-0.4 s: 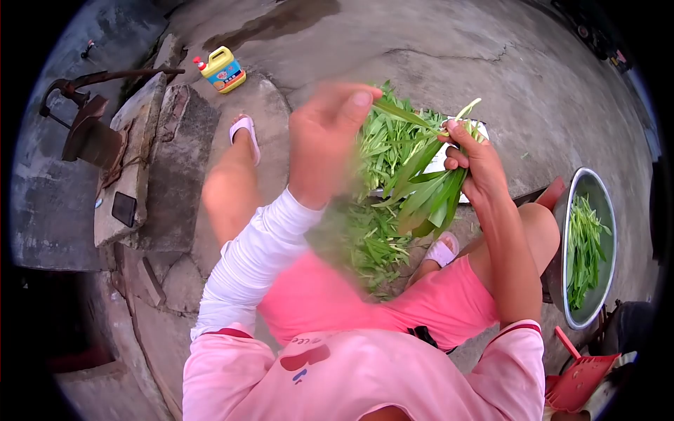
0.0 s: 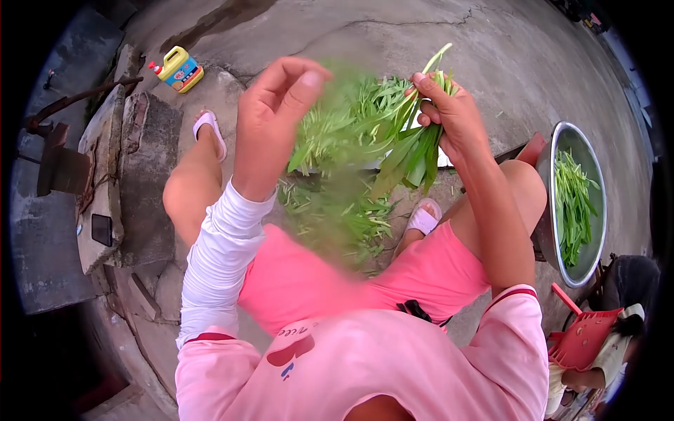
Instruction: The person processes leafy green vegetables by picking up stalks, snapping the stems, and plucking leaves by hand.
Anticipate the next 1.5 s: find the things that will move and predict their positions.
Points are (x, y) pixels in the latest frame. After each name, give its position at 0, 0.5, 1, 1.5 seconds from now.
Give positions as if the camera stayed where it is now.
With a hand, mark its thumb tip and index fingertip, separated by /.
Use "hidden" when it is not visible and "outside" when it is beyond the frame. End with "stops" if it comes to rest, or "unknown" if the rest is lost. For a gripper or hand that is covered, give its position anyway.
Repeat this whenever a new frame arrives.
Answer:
bunch of leafy green stalks: (419, 135) (433, 125) stops
left hand: (314, 73)/(323, 80) (371, 131)/(377, 154) (391, 158)/(381, 156) (353, 132)/(352, 128)
right hand: (420, 75)/(416, 82) (433, 65)/(436, 74) (424, 71)/(428, 82) (432, 67)/(416, 70)

